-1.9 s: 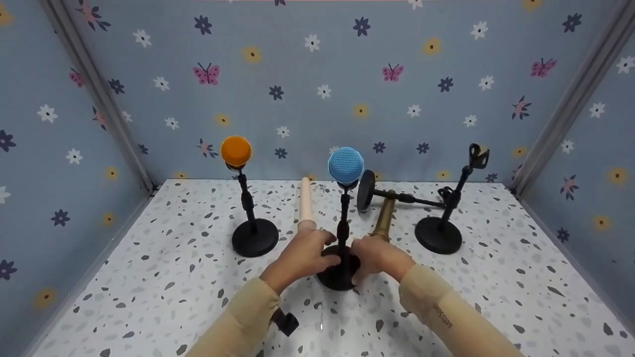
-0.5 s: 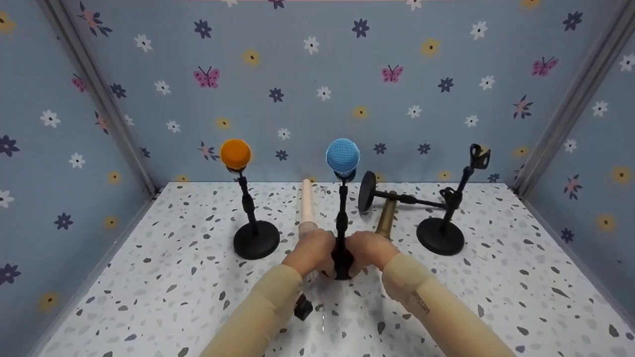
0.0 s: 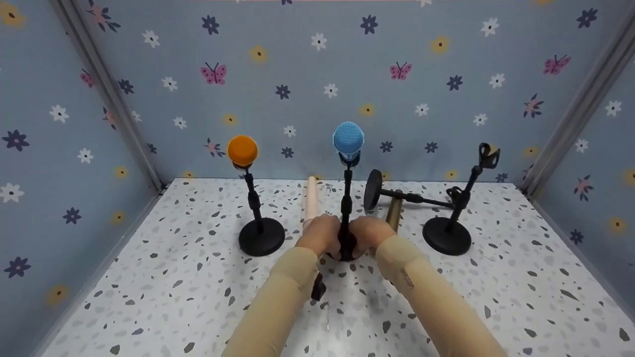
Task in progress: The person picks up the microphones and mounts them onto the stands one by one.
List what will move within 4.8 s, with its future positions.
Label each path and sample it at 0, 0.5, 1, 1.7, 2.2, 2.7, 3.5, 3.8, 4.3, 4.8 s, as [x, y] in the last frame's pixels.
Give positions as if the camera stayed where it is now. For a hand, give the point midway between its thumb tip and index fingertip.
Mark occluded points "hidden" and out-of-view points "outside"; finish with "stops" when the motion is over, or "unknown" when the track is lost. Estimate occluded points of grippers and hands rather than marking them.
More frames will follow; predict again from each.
gold microphone: [393, 216] [393, 216] [393, 216] [393, 216] [393, 216] [393, 216] [386, 231] [387, 233] [391, 236] [385, 242]
left hand: [331, 243] [330, 237] [330, 234] [332, 230] stops
right hand: [347, 247] [347, 240] [348, 237] [351, 235] [366, 215] [389, 221] [388, 226] [384, 233] [384, 238] [382, 241]

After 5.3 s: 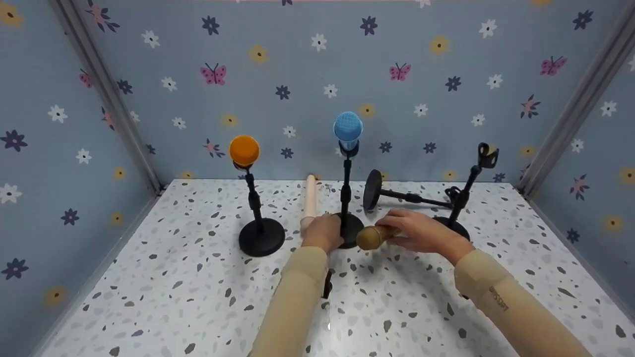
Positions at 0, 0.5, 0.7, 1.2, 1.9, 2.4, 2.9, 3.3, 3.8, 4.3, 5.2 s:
gold microphone: [385, 234] [396, 220] [402, 223] [419, 236] [432, 236] [451, 218] [448, 216] [446, 214] [447, 217] [452, 221] [444, 223]
left hand: [332, 229] [332, 229] [332, 229] [331, 229] [339, 230] [379, 225] [385, 211] [392, 209] [393, 201] [389, 200] [387, 196]
right hand: [375, 232] [381, 220] [387, 224] [402, 232] [412, 233] [427, 212] [430, 209] [430, 212] [434, 216] [438, 221] [434, 217]

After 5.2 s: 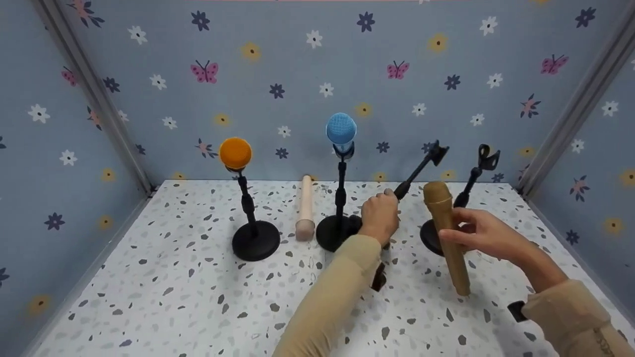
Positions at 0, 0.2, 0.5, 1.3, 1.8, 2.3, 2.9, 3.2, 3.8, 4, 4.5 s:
gold microphone: [447, 235] [446, 234] [449, 233] [451, 228] [448, 222] [445, 195] [458, 161] [474, 144] [490, 135] [496, 131] [498, 112]
black microphone stand: [399, 193] [394, 194] [397, 209] stops
left hand: [384, 198] [384, 200] [391, 214] [394, 205] [392, 204] [392, 207] [395, 201] [397, 181] stops
right hand: [433, 221] [431, 222] [432, 221] [434, 215] [433, 211] [431, 188] [442, 154] [459, 136] [476, 126] [482, 122] [474, 108]

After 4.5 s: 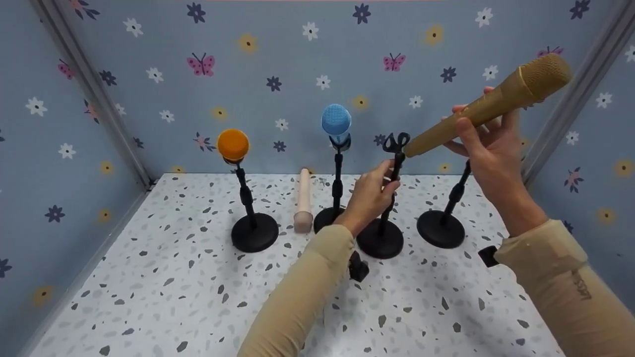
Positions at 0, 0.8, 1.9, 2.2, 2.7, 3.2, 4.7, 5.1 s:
gold microphone: [490, 105] [473, 92] [433, 97] [425, 101] [413, 102] [415, 106] [422, 93] [437, 86]
left hand: [393, 169] [393, 166] [395, 169] [394, 169] [396, 168] [398, 163] [401, 164] [402, 153]
right hand: [467, 101] [445, 90] [407, 100] [402, 107] [394, 110] [397, 112] [402, 100] [415, 87]

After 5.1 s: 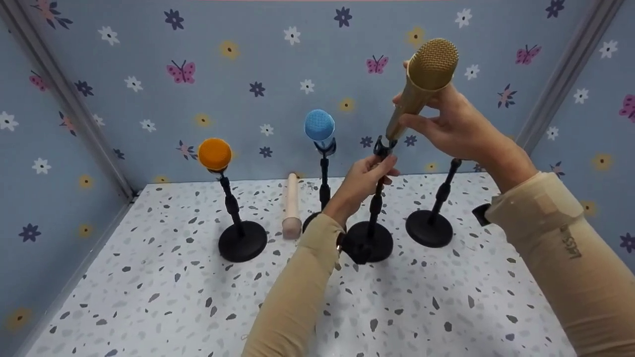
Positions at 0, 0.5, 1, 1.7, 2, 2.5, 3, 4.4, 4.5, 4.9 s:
gold microphone: [419, 88] [419, 93] [418, 94] [419, 102] [420, 96] [414, 105] [419, 124] [403, 126] [401, 131] [397, 130]
left hand: [388, 155] [389, 155] [391, 155] [392, 155] [392, 156] [390, 155] [394, 164] [379, 175] stops
right hand: [396, 90] [395, 94] [392, 96] [390, 103] [389, 106] [384, 120] [386, 129] [385, 128] [384, 130] [379, 130]

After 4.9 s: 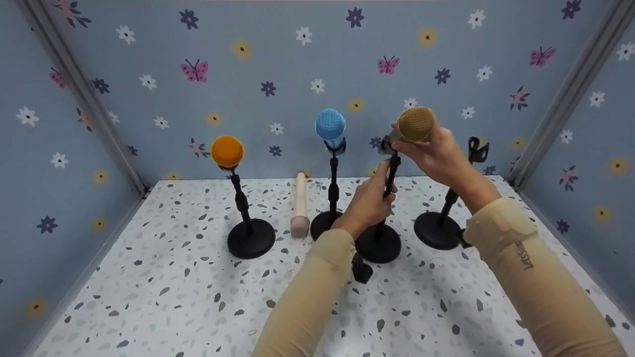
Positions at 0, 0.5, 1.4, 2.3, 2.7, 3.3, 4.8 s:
left hand: [386, 176] [385, 175] [386, 176] [386, 175] [386, 176] [387, 176] [383, 190]
right hand: [389, 130] [387, 129] [386, 133] [410, 175] [383, 222] [375, 242] [374, 243]

